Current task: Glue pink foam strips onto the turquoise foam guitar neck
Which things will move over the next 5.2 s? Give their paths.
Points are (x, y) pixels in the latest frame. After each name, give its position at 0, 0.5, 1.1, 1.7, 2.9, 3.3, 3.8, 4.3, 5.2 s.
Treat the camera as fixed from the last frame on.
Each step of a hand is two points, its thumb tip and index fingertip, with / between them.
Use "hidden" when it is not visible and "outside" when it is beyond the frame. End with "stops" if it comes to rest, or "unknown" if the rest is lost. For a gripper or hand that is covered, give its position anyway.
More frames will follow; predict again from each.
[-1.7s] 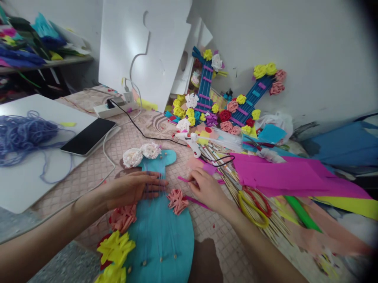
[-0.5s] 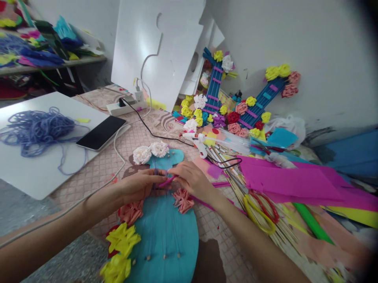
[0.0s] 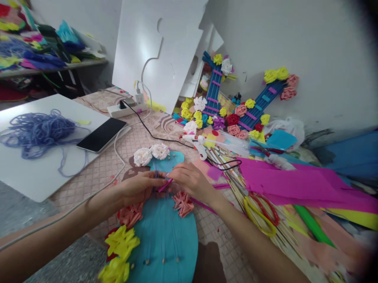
white hot glue gun: (198, 143) (198, 143) (211, 154) (195, 199) (195, 193) (198, 188) (203, 182) (198, 190) (199, 186)
right hand: (172, 183)/(165, 180) (196, 154)/(200, 144) (206, 163)/(205, 163) (196, 204)/(199, 204) (195, 198)/(204, 202) (199, 193)/(207, 197) (203, 188)/(209, 190) (197, 197)/(206, 199) (200, 192)/(207, 196)

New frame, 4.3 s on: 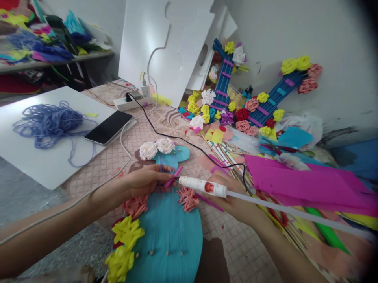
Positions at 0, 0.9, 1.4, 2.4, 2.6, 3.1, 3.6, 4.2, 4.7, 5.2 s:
white hot glue gun: (204, 186) (206, 183) (217, 151) (182, 138) (193, 127) (188, 123) stops
right hand: (203, 193)/(212, 196) (206, 188)/(213, 192) (214, 160)/(213, 157) (191, 143)/(190, 141) (196, 136)/(195, 132) (190, 134)/(189, 126) (191, 136)/(191, 127) (186, 172)/(181, 169) (185, 172)/(180, 171) (186, 174)/(182, 173)

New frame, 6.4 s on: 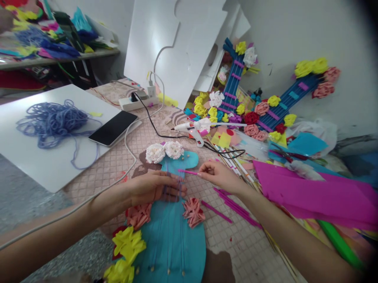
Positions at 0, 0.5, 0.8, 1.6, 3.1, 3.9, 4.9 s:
pink foam strip: (188, 171) (178, 168) (177, 166) (173, 165) (167, 164) stops
right hand: (198, 175)/(200, 176) (187, 169)/(189, 172) (185, 168)/(186, 170) (184, 165)/(183, 168) (173, 163)/(171, 165) (173, 162)/(171, 164) (175, 175)/(172, 166)

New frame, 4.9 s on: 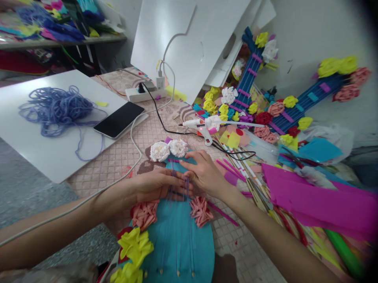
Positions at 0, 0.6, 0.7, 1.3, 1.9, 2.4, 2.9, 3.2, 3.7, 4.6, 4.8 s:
pink foam strip: hidden hidden hidden hidden hidden (241, 195) (241, 195) (241, 195) (238, 193) (185, 187) (183, 189)
right hand: (183, 174)/(179, 164) (196, 170)/(186, 157) (190, 174)/(180, 162) (193, 172)/(181, 158) (189, 176)/(180, 166) (273, 168)/(259, 153) (273, 197)/(267, 196) (254, 201)/(250, 201) (251, 199)/(247, 199) (196, 183)/(191, 186) (193, 182)/(188, 183)

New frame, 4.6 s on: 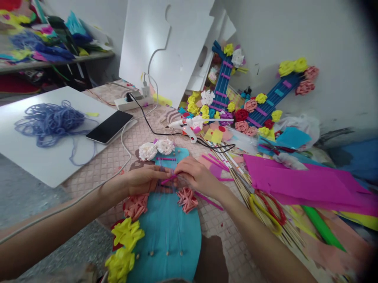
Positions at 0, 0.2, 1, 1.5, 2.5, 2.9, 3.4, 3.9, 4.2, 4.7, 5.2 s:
white hot glue gun: (187, 125) (187, 125) (187, 126) (197, 125) (199, 199) (195, 199) (200, 195) (204, 187) (206, 182) (210, 177) (208, 182)
right hand: (178, 174)/(174, 177) (176, 173)/(171, 174) (191, 138)/(193, 131) (189, 129)/(190, 124) (198, 200)/(199, 202) (195, 204)/(198, 204) (200, 196)/(204, 199) (205, 189)/(211, 193) (206, 186)/(213, 190) (208, 184)/(210, 181) (206, 186)/(215, 190)

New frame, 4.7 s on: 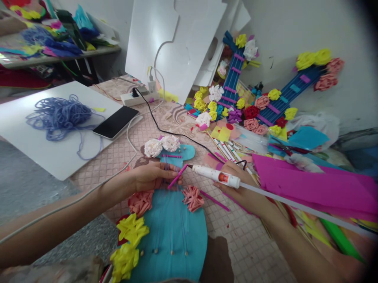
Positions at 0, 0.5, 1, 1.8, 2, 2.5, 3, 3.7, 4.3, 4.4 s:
white hot glue gun: (217, 176) (216, 182) (209, 191) (202, 199) (203, 200) (202, 200) (223, 158) (198, 118) stops
right hand: (215, 183)/(217, 180) (213, 186)/(223, 191) (209, 193)/(214, 197) (202, 202)/(205, 200) (205, 201)/(208, 203) (203, 201)/(207, 202) (218, 167)/(220, 167) (189, 124)/(193, 120) (201, 130)/(208, 124) (206, 134)/(207, 133)

